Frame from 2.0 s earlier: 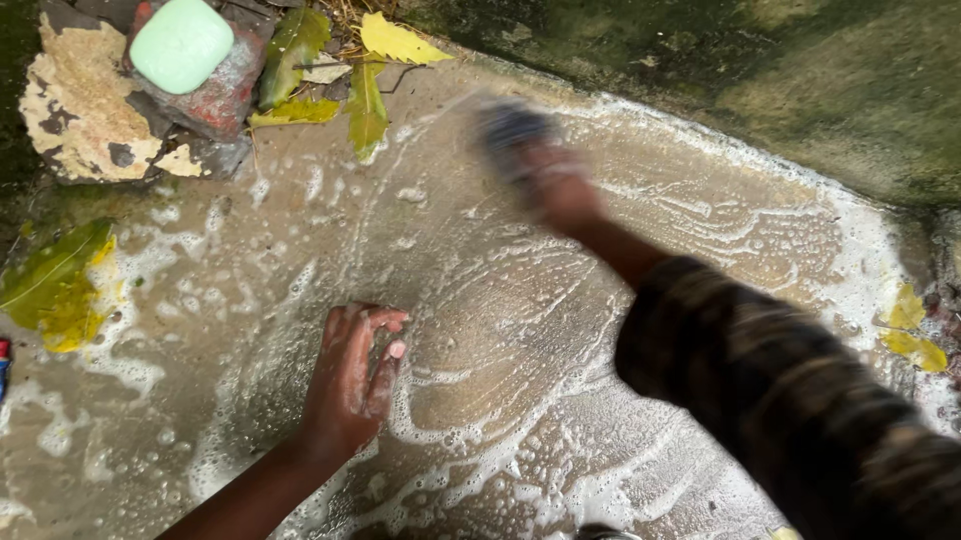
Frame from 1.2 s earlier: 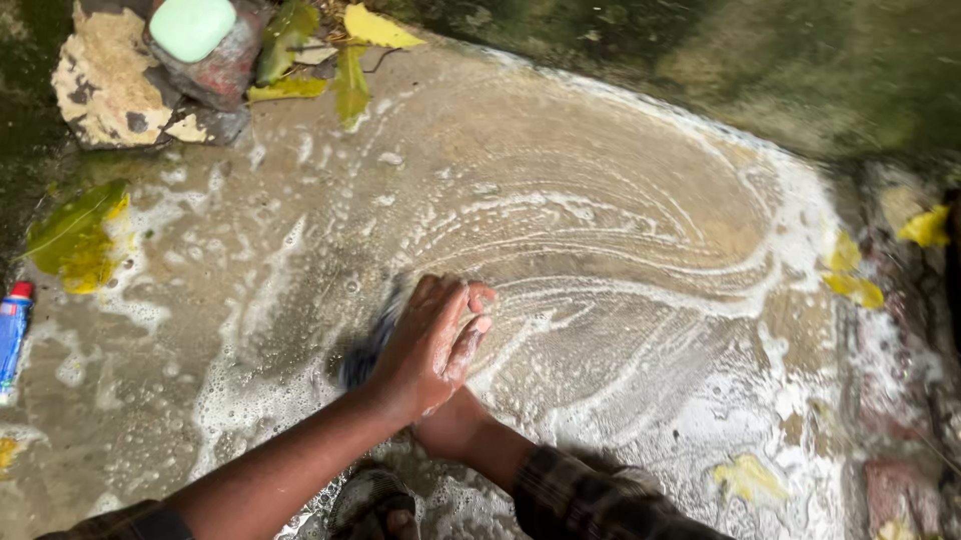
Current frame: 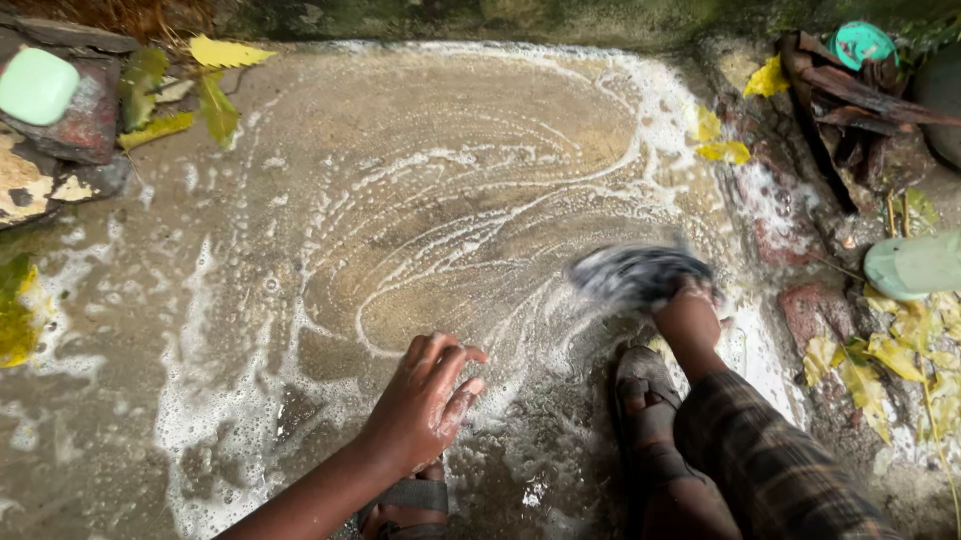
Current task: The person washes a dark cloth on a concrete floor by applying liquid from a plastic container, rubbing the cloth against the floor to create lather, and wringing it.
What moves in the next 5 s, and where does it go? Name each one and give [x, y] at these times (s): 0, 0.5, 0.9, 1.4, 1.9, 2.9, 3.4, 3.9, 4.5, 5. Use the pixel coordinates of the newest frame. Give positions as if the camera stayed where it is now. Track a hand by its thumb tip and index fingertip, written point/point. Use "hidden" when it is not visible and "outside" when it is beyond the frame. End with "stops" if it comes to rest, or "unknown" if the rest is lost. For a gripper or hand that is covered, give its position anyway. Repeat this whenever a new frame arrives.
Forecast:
dark cloth: [638, 276] [384, 350] [675, 256] [414, 338] [531, 282] [470, 154] outside [694, 14] [611, 56] [625, 69]
left hand: [465, 401]/[479, 358] [487, 402]/[492, 377] [466, 409]/[474, 386] [465, 407]/[468, 387] [453, 400]/[452, 374] [503, 86]/[479, 84] outside outside [630, 139]/[665, 55] [621, 98]/[616, 76]
right hand: [657, 300]/[680, 277] [463, 353]/[455, 333] [625, 283]/[632, 272] [479, 351]/[471, 345] [490, 334]/[489, 290] [647, 256]/[612, 233] outside [640, 91]/outside [601, 111]/outside [632, 86]/[640, 28]

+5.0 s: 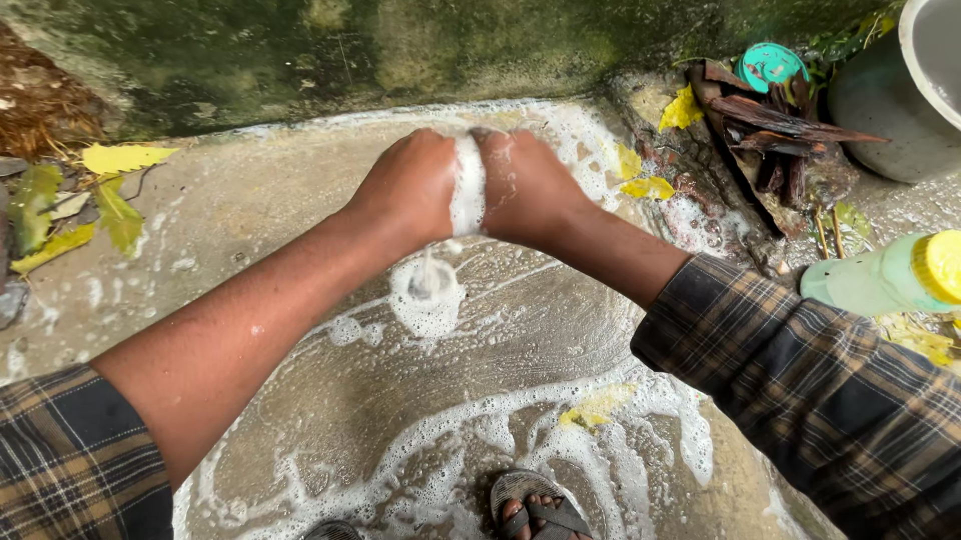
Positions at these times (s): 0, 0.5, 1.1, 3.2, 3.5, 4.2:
dark cloth: [467, 183] [462, 241] [502, 262] [430, 348] [576, 273] [521, 290]
left hand: [469, 210]/[459, 191] [400, 211]/[439, 183] [354, 340]/[388, 303] [355, 299]/[356, 251] [383, 308]/[387, 267] [468, 278]/[461, 268]
right hand: [477, 198]/[476, 143] [436, 268]/[439, 257] [526, 275]/[526, 231] [457, 348]/[431, 319] [601, 268]/[587, 255] [539, 278]/[538, 271]

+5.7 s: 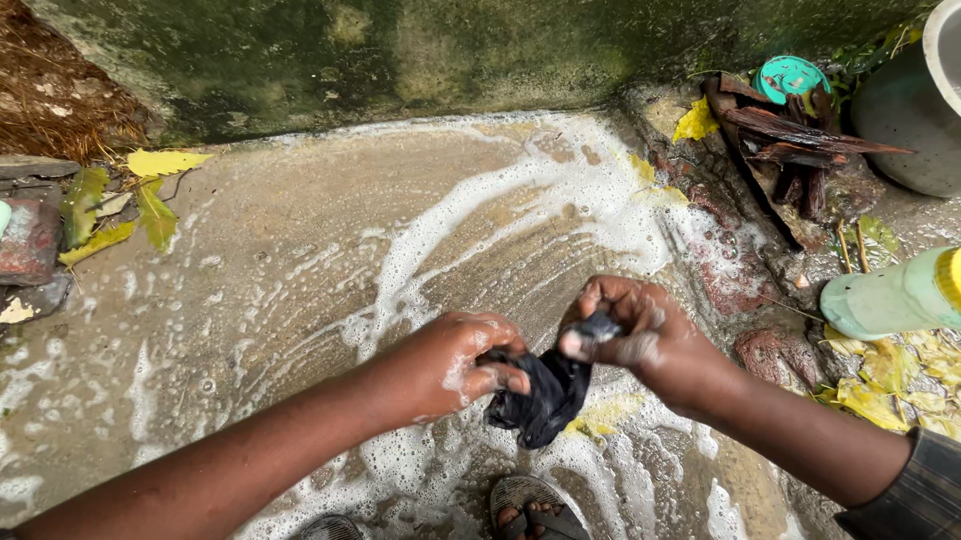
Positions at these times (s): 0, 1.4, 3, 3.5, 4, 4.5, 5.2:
dark cloth: [547, 387] [419, 363] [498, 205] [508, 280] [586, 189] [417, 316] [383, 260]
left hand: [512, 385]/[515, 361] [312, 316]/[316, 280] [459, 393]/[460, 360] [491, 416]/[495, 394] [463, 435]/[462, 422] [455, 409]/[452, 383] [329, 406]/[318, 382]
right hand: [572, 350]/[590, 331] [549, 414]/[512, 421] [524, 240]/[533, 190] [527, 319]/[514, 287] [607, 194]/[594, 165] [470, 347]/[427, 328] [394, 314]/[394, 295]

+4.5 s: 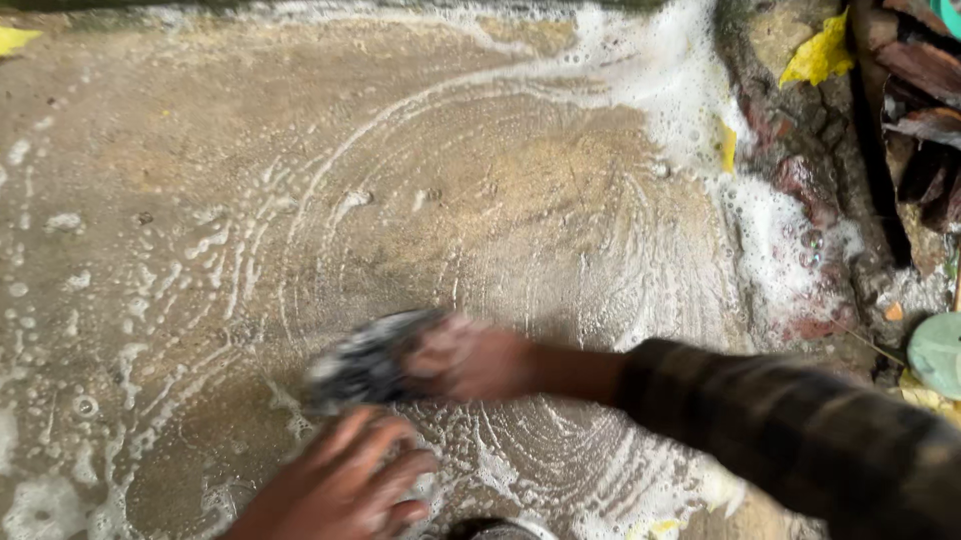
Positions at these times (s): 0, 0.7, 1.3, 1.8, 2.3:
dark cloth: [375, 360] [334, 230] [536, 157] [411, 481] [617, 395]
left hand: [420, 514]/[420, 461] [243, 490]/[230, 441] [311, 518]/[307, 491] outside/[351, 533] outside
right hand: [448, 413]/[388, 377] [347, 311]/[349, 278] [527, 231]/[514, 188] [483, 487]/[458, 465] [572, 431]/[599, 403]

